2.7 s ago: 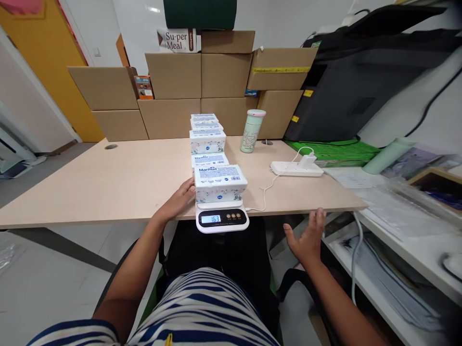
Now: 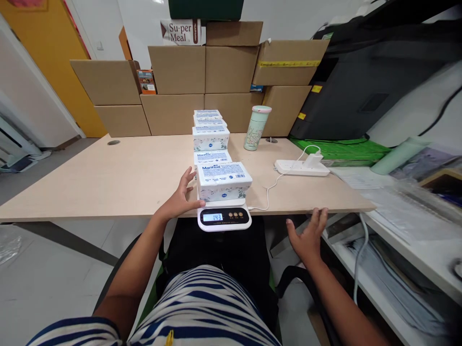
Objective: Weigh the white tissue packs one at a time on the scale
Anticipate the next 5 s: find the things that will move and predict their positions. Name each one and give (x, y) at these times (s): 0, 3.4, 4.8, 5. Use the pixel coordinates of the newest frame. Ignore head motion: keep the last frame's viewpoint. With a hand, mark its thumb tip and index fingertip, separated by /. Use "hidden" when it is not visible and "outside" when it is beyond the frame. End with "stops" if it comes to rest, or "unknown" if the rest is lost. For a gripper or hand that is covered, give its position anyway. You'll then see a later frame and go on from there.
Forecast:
white tissue pack: (223, 182) (181, 130) (183, 134) (183, 134)
left hand: (205, 203)/(190, 164) (178, 136)/(170, 128) (217, 132)/(209, 145) (190, 151)/(199, 156)

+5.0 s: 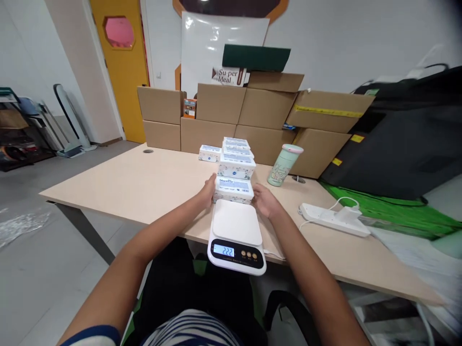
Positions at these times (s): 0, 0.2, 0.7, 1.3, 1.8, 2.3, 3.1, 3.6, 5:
white tissue pack: (234, 189) (235, 187) (248, 215) (246, 214) (246, 215) (246, 215) (246, 215) (246, 215) (239, 184)
white digital kitchen scale: (237, 234) (237, 234) (237, 234) (237, 234) (237, 234) (240, 247) (235, 223) (236, 219) (236, 219)
left hand: (216, 172)/(224, 178) (221, 166)/(233, 169) (237, 191)/(249, 200) (232, 198)/(240, 198) (209, 212)/(198, 196) (227, 273)/(224, 213) (224, 241)/(221, 211) (216, 206)/(218, 199) unknown
right hand: (251, 180)/(244, 181) (243, 180)/(238, 174) (260, 230)/(268, 200) (257, 227)/(262, 199) (269, 232)/(288, 200) (259, 267)/(277, 219) (252, 242)/(257, 211) (261, 229)/(274, 204) (247, 194)/(254, 171)

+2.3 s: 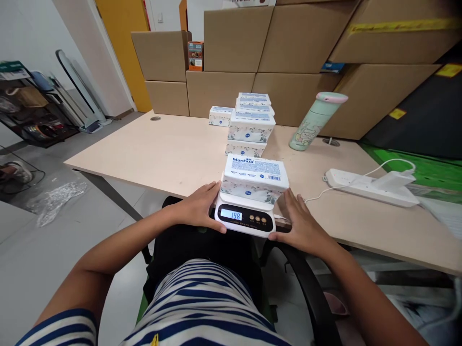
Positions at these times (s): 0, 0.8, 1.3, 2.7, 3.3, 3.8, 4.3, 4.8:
white tissue pack: (253, 179) (253, 179) (253, 179) (245, 144) (183, 99) (214, 99) (218, 101) (222, 97)
white digital kitchen scale: (246, 210) (242, 188) (243, 183) stops
left hand: (227, 232)/(228, 178) (228, 205)/(226, 177) (219, 171)/(223, 164) unknown
right hand: (263, 228)/(289, 183) (258, 206)/(267, 176) (269, 194)/(287, 168) (254, 155)/(266, 128) (245, 139)/(256, 102) (288, 138)/(310, 116) (293, 140)/(321, 117) (291, 140)/(315, 116)

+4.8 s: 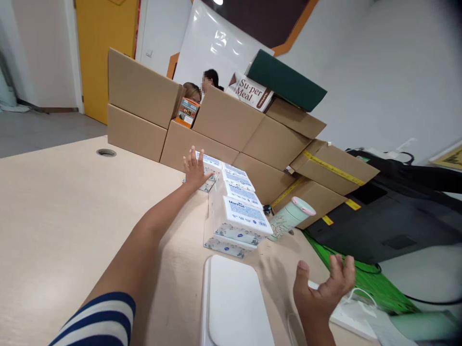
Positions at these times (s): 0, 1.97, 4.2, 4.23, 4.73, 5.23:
white tissue pack: (241, 221) (241, 221) (241, 221) (241, 221) (259, 277) (149, 212)
left hand: (220, 172)/(202, 151) (208, 268)/(220, 248) (202, 260)/(187, 225) (197, 260)/(181, 224) outside/(253, 248) (139, 205)/(133, 201)
right hand: (297, 261)/(334, 255) (372, 340)/(299, 276) (343, 306)/(304, 263) (347, 309)/(308, 264) outside/(317, 280) (198, 283)/(206, 223)

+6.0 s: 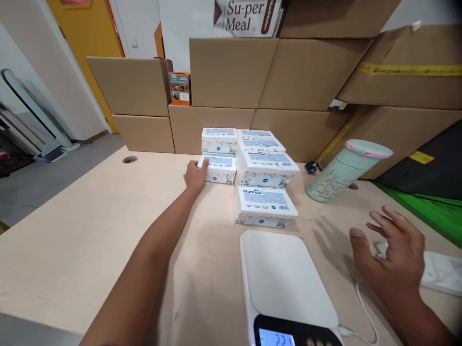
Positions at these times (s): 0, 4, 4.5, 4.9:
white tissue pack: (265, 207) (296, 260) (296, 259) (293, 252)
right hand: (347, 229)/(379, 209) (333, 306)/(313, 251) (335, 309)/(313, 253) (333, 303)/(315, 249)

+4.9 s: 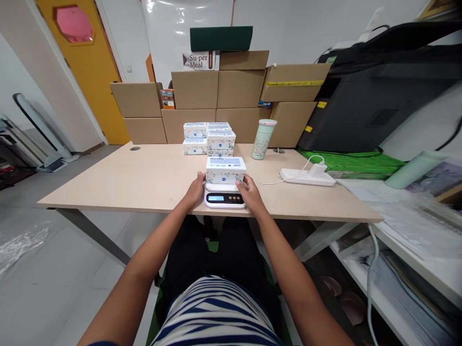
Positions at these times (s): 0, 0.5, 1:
right hand: (236, 180)/(239, 172) (241, 177)/(248, 171) (233, 175)/(245, 163)

